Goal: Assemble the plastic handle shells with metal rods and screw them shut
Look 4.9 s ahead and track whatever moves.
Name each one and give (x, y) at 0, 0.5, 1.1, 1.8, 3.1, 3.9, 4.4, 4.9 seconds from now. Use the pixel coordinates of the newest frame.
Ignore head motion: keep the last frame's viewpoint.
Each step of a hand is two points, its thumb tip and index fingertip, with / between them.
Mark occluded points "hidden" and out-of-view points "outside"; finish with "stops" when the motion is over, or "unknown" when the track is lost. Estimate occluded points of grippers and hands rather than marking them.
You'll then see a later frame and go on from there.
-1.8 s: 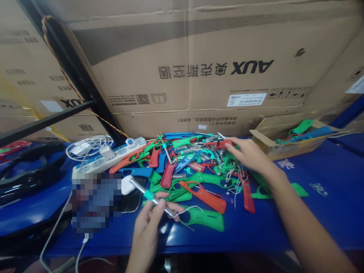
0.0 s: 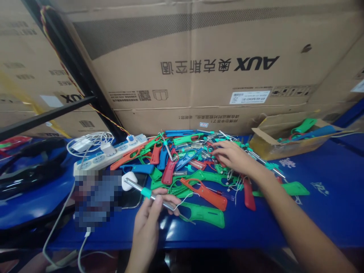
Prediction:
metal rod with green collar and wires: (153, 196) (156, 196) (154, 196) (150, 197) (156, 175) (176, 154) stops
metal rod with green collar and wires: hidden hidden hidden hidden hidden hidden (237, 141) (257, 124)
red plastic handle shell: (220, 158) (219, 158) (215, 164) (217, 169) hidden hidden hidden hidden
left hand: (162, 193)/(165, 193) (160, 194)/(166, 198) (158, 193)/(164, 197) (158, 193)/(162, 193) (173, 170)/(168, 169) (190, 204)/(194, 204) (191, 208)/(195, 207) (191, 207)/(194, 207)
right hand: (218, 155)/(211, 157) (220, 146)/(213, 144) (211, 158)/(207, 154) (213, 160)/(212, 163) (234, 141)/(229, 143) (242, 142)/(244, 147) (232, 142)/(239, 150) (252, 120)/(252, 126)

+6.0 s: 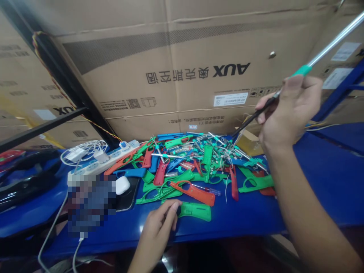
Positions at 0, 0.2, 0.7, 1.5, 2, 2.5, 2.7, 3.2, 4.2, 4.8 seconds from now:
metal rod with green collar and wires: (295, 79) (312, 49) (290, 85) (223, 118) (229, 125) (224, 130) (222, 128) (210, 135) (195, 152) (196, 150)
left hand: (178, 204)/(183, 206) (178, 197)/(184, 195) (227, 170)/(230, 162) (194, 148)/(208, 154) (197, 155)/(204, 165) (196, 156)/(203, 163) (194, 154)/(200, 162) (183, 145)/(191, 152) (192, 153)/(194, 159) (190, 151)/(188, 160)
right hand: (303, 71)/(291, 85) (312, 43)/(302, 62) (294, 76)/(287, 90) (230, 104)/(227, 117) (229, 119)/(229, 126) (222, 125)/(223, 130) (219, 126)/(218, 130) (208, 135)/(204, 135) (193, 154)/(190, 150) (195, 153)/(196, 145)

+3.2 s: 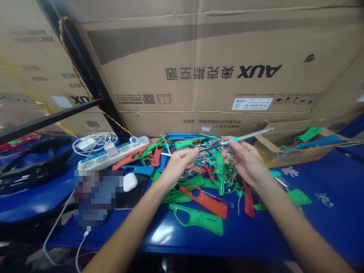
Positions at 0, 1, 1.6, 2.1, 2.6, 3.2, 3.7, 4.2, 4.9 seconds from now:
metal rod with green collar and wires: (231, 141) (213, 158) (214, 156) (223, 147) (232, 152) (232, 151) (228, 150) (225, 152) (169, 124)
left hand: (200, 149)/(206, 156) (209, 159)/(210, 165) (208, 157)/(203, 165) (202, 152)/(199, 162) (208, 159)/(204, 171) (211, 162)/(210, 171) (216, 170)/(219, 175) (222, 176)/(221, 173) (181, 137)/(182, 139)
right hand: (229, 142)/(223, 140) (211, 160)/(207, 155) (212, 159)/(213, 151) (231, 141)/(225, 139) (215, 154)/(209, 159) (213, 155)/(208, 161) (210, 157)/(209, 162) (210, 159)/(209, 160) (205, 169)/(200, 157)

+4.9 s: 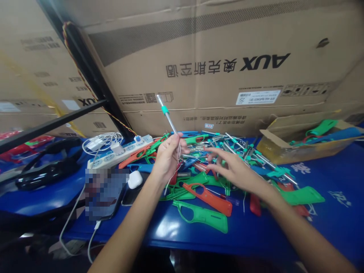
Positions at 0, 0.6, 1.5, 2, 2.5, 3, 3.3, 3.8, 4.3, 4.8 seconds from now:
metal rod with green collar and wires: (170, 121) (176, 126) (177, 129) (178, 137) (176, 137) (168, 137) (169, 138) (171, 140) (170, 142) (163, 140)
left hand: (182, 134)/(184, 136) (185, 135)/(188, 138) (185, 136)/(190, 138) (194, 142)/(199, 145) (196, 143)/(200, 145) (190, 140)/(194, 139) (192, 141)/(195, 142) (195, 142)/(194, 143) (200, 146)/(193, 147) (193, 141)/(185, 142)
right hand: (207, 166)/(203, 154) (190, 181)/(183, 179) (195, 172)/(194, 175) (211, 149)/(214, 160) (210, 152)/(215, 155) (215, 147)/(220, 152) (217, 145)/(225, 150) (217, 147)/(223, 152) (214, 149)/(217, 154) (214, 159)/(213, 151)

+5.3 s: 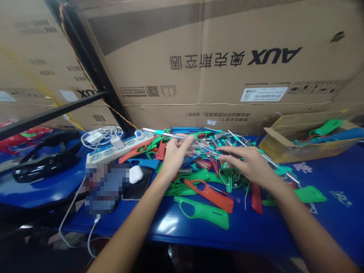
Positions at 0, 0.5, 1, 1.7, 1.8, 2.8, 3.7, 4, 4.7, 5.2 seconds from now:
metal rod with green collar and wires: (167, 134) (169, 135) (172, 135) stops
left hand: (196, 136)/(189, 139) (198, 136)/(191, 140) (200, 137)/(194, 140) (199, 137)/(195, 141) (199, 137)/(195, 141) (197, 136)/(203, 145) (199, 138)/(203, 141) (201, 139)/(201, 140) stops
right hand: (221, 155)/(215, 152) (224, 151)/(216, 144) (225, 149)/(218, 145) (226, 147)/(218, 148) (226, 147)/(218, 148) (233, 139)/(228, 152) (225, 143)/(226, 158) (226, 143)/(225, 156) (225, 144)/(219, 146) (217, 152)/(212, 143)

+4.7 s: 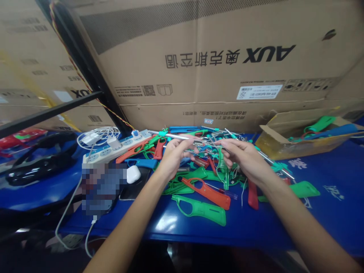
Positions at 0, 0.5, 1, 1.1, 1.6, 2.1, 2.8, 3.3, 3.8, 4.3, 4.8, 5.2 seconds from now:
metal rod with green collar and wires: (171, 136) (170, 135) (170, 135) (171, 135) (172, 136) (174, 137) (175, 137) (174, 137) (177, 139) (178, 140) (181, 141) (184, 141)
left hand: (195, 139)/(197, 140) (195, 137)/(196, 140) (196, 138)/(197, 140) (196, 138)/(198, 141) (197, 140)/(198, 140) (199, 142)/(202, 141) (192, 133)/(203, 143) (193, 135)/(202, 141) (198, 140)/(205, 148) (199, 140)/(205, 147) (201, 142)/(209, 149) (203, 143)/(210, 148)
right hand: (221, 142)/(215, 144) (214, 150)/(208, 141) (216, 150)/(206, 141) (216, 150)/(206, 144) (216, 151)/(208, 152) (215, 155)/(209, 158) (217, 156)/(209, 158) (214, 158)/(210, 163) (213, 159)/(204, 149) (214, 155)/(210, 154) (213, 156)/(209, 156) (209, 158)/(205, 156)

